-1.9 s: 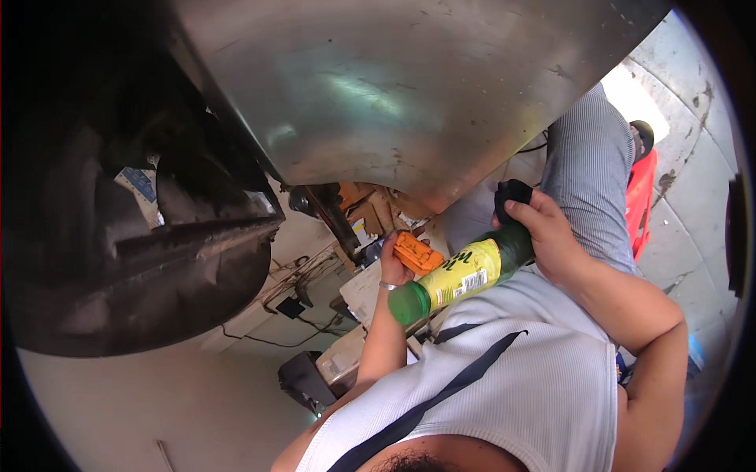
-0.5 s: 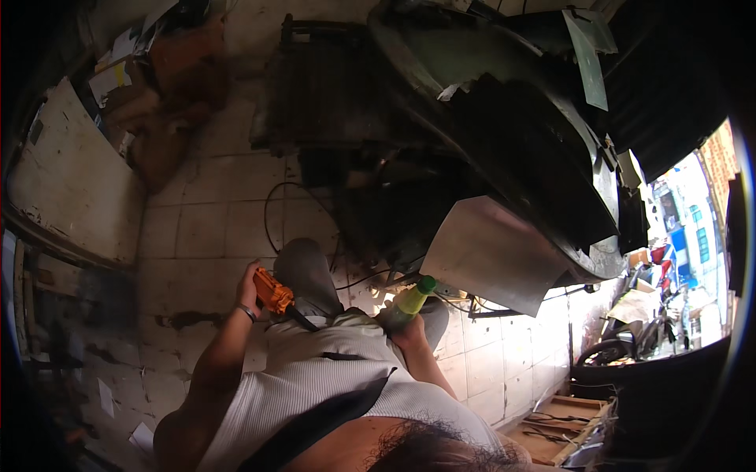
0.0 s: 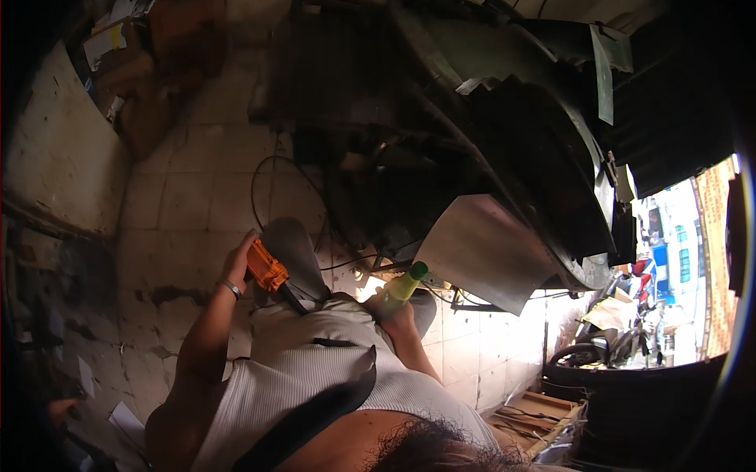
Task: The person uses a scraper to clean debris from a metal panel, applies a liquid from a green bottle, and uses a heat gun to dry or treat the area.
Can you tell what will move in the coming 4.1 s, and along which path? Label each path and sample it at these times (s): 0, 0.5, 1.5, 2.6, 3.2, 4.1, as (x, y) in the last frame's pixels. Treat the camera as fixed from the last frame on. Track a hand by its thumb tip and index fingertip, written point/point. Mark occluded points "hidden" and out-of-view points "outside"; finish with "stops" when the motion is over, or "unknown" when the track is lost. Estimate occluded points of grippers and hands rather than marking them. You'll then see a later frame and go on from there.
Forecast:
green bottle with yellow label: (400, 289) (402, 291) (447, 337) (442, 341) (410, 273) (365, 82)
folded orange rag: (266, 267) (282, 251) (373, 229) (410, 237) stops
black cloth: (377, 306) (382, 309) (417, 337) (416, 339) (429, 314) (452, 265)
left hand: (252, 232)/(258, 240) (259, 220)/(271, 228) (380, 210)/(381, 213) (411, 254)/(414, 247) (398, 304)/(404, 257) (338, 94)/(346, 70)
right hand: (394, 293)/(381, 289) (394, 295)/(383, 291) (436, 337)/(431, 330) (431, 338)/(425, 331) (398, 278)/(391, 267) (455, 265)/(454, 254)

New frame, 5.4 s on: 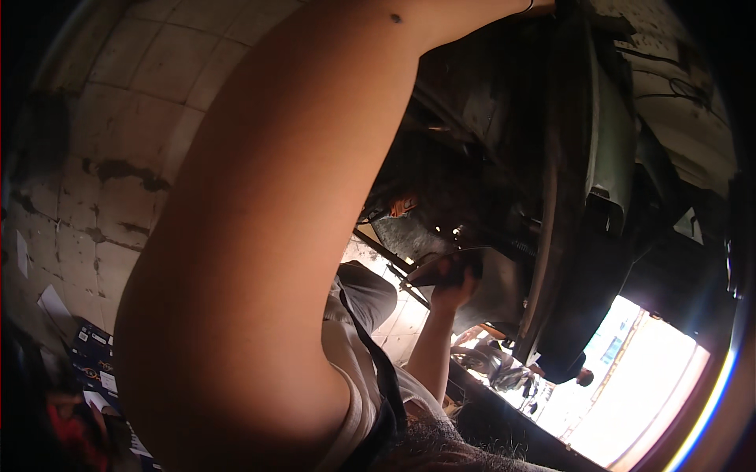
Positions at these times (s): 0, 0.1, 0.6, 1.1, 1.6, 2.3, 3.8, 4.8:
green bottle with yellow label: hidden hidden hidden hidden (519, 73) (472, 119) (387, 273) (383, 273)
black cloth: (455, 267) (454, 270) (455, 271) (452, 267) (455, 256) (435, 250) (393, 276) (397, 275)
left hand: (504, 20)/(511, 9) (504, 18)/(511, 7) (507, 14)/(514, 3) (509, 15)/(519, 3) (493, 56)/(509, 37) (431, 124)/(469, 81) (348, 273)/(399, 261) (347, 272)/(396, 258)
right hand: (471, 270)/(471, 255) (470, 271)/(471, 256) (470, 273)/(471, 260) (469, 272)/(469, 257) (467, 260)/(471, 247) (437, 252)/(441, 242) (387, 286)/(397, 270) (390, 286)/(401, 268)

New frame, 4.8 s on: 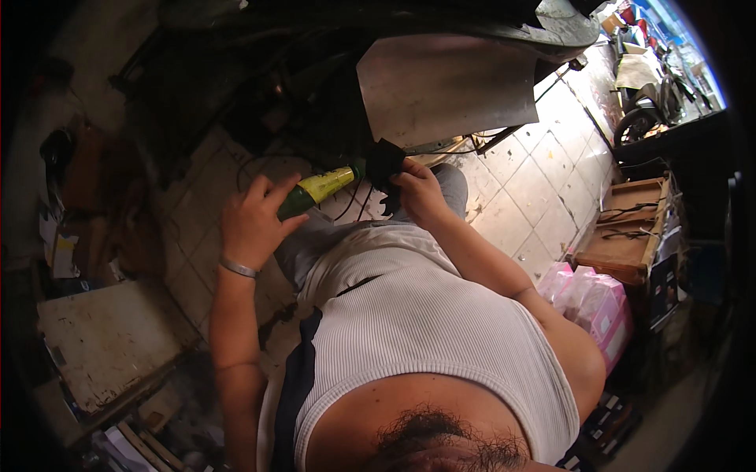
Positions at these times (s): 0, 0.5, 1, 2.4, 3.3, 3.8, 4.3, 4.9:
green bottle with yellow label: (318, 190) (318, 185) (324, 200) (426, 133) (420, 127) hidden hidden (402, 138)
black cloth: (384, 166) (382, 171) (382, 172) (415, 95) (415, 96) (405, 87) (397, 86) (337, 50)
left hand: (301, 220)/(298, 178) (302, 219)/(296, 175) (314, 232)/(301, 192) (425, 148)/(427, 127) (422, 143)/(412, 124) (347, 182)/(334, 169) (273, 254)/(256, 246) (294, 237)/(280, 227)
right hand: (392, 178)/(381, 160) (389, 183)/(377, 164) (389, 184)/(376, 165) (427, 97)/(412, 80) (428, 101)/(412, 82) (421, 92)/(402, 72) (414, 87)/(396, 72) (336, 40)/(333, 31)

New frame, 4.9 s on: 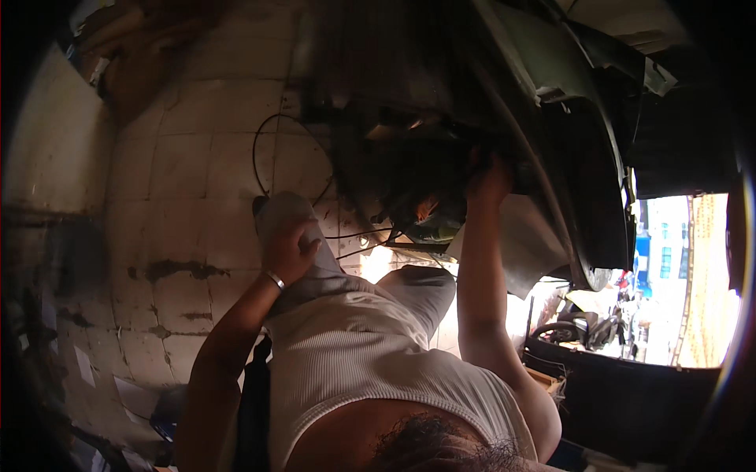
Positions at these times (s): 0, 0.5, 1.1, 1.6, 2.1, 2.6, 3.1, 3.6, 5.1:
black cloth: (487, 156) (464, 71) outside (443, 33) (443, 58) (432, 9) (441, 23) (448, 54) (435, 12)
left hand: (316, 242)/(313, 223) (293, 224)/(291, 211) (293, 242)/(290, 227) (297, 241)/(293, 229) (294, 241)/(291, 228) (292, 242)/(285, 231) (285, 258)/(278, 246) (284, 250)/(280, 238) (279, 258)/(275, 244)
right hand: (496, 152)/(497, 142) (445, 105)/(467, 104) (410, 2)/(442, 14) (419, 29)/(451, 45) (412, 51)/(451, 60) (406, 2)/(442, 20) (414, 18)/(443, 26) (423, 48)/(454, 58) (415, 6)/(446, 24)

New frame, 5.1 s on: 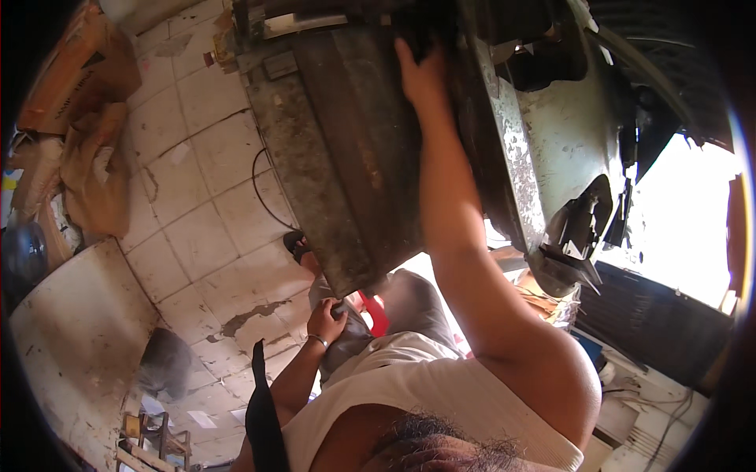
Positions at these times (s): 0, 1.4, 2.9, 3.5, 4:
black cloth: (422, 39) (426, 66) (440, 159) (441, 115) (421, 0)
left hand: (347, 314)/(337, 302) (348, 312)/(339, 301) (341, 301)/(336, 289) (337, 267)/(327, 247) (330, 242)/(317, 219)
right hand: (396, 44)/(436, 47) (398, 76)/(438, 59) (427, 176)/(451, 130) (422, 130)/(443, 90) (394, 18)/(427, 7)

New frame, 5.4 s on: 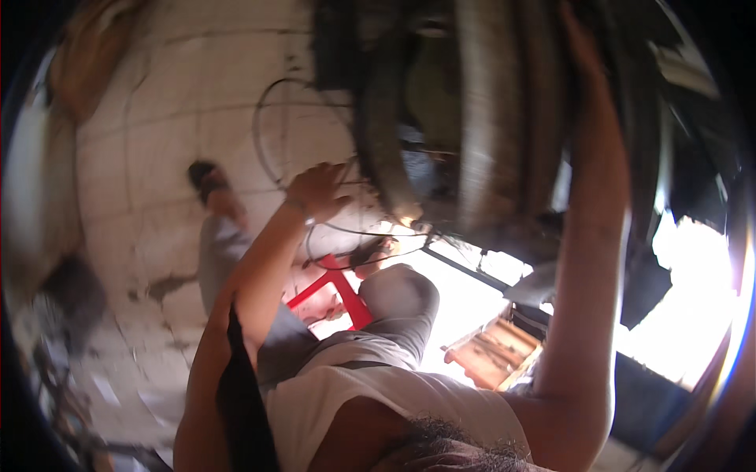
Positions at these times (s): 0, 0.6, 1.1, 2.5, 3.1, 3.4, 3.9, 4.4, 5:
black cloth: hidden (578, 128) hidden (576, 6) (572, 147) (566, 171) (394, 283) (441, 275) (449, 276)
left hand: (350, 200)/(342, 164) (338, 195)/(330, 162) (336, 186)/(327, 151) (341, 182)/(332, 145) (309, 189)/(299, 156) (279, 245)/(262, 205) (568, 296)/(616, 271) (635, 297)/(659, 291) (636, 302)/(659, 285)
right hand: (563, 13)/(568, 20) (560, 120)/(573, 107) outside outside/(559, 6) (563, 157)/(563, 142) (561, 191)/(561, 179) (402, 280)/(397, 275) (448, 274)/(445, 263) (452, 275)/(454, 267)

